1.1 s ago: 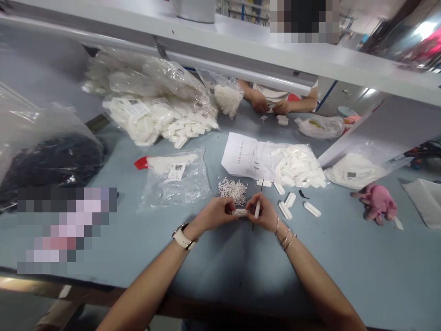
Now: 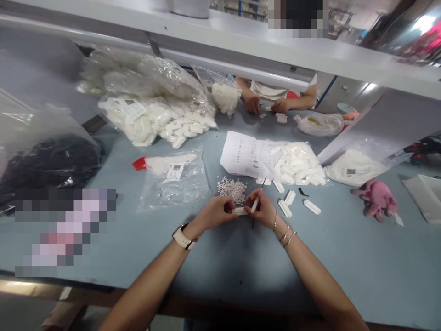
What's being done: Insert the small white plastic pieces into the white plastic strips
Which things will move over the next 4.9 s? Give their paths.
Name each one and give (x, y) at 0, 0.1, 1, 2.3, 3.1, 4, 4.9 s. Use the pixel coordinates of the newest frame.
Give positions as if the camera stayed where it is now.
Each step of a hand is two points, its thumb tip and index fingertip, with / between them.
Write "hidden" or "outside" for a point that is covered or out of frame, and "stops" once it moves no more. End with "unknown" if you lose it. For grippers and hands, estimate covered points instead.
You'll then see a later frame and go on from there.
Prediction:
white pen-like tool: (256, 203) (254, 204) (269, 199) (270, 202) (267, 203) (269, 206) (263, 206)
right hand: (245, 210)/(252, 201) (244, 210)/(251, 202) (272, 197)/(262, 194) (258, 202)/(253, 206) (254, 204)/(251, 206) (256, 205)/(251, 210) (250, 206)/(247, 208)

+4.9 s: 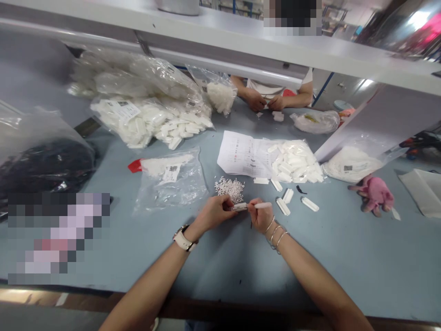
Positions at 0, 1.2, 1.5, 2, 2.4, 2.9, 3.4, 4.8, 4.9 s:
white pen-like tool: (261, 205) (264, 200) (266, 204) (269, 200) (267, 195) (269, 193) (271, 194) (266, 200) (266, 201)
left hand: (236, 212)/(231, 210) (236, 212)/(230, 210) (237, 212)/(231, 210) (237, 212)/(231, 211) (236, 213)/(233, 211) (238, 212)/(247, 208) (237, 211)/(247, 206) (237, 209)/(237, 208) (236, 209)/(236, 209)
right hand: (248, 205)/(246, 208) (251, 201)/(248, 203) (253, 203)/(249, 206) (256, 199)/(251, 205) (256, 195)/(252, 202) (258, 193)/(254, 202) (260, 193)/(255, 201) (254, 199)/(250, 204) (253, 201)/(250, 204)

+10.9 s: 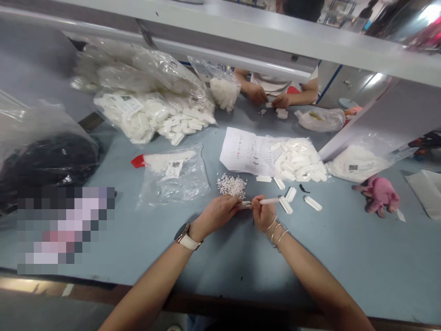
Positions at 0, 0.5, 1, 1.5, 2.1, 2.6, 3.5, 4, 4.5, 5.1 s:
white pen-like tool: (267, 201) (260, 206) (268, 200) (259, 205) (267, 203) (270, 199) (270, 200) (268, 200) (260, 203) (266, 201)

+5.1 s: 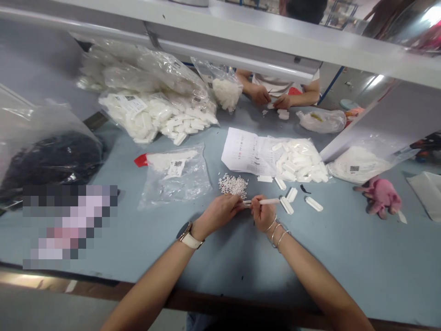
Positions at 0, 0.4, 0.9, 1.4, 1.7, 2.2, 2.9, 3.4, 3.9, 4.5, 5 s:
white pen-like tool: (267, 201) (259, 207) (269, 204) (267, 200) (264, 198) (267, 201) (259, 202) (265, 203) (263, 197) (264, 199) (263, 200)

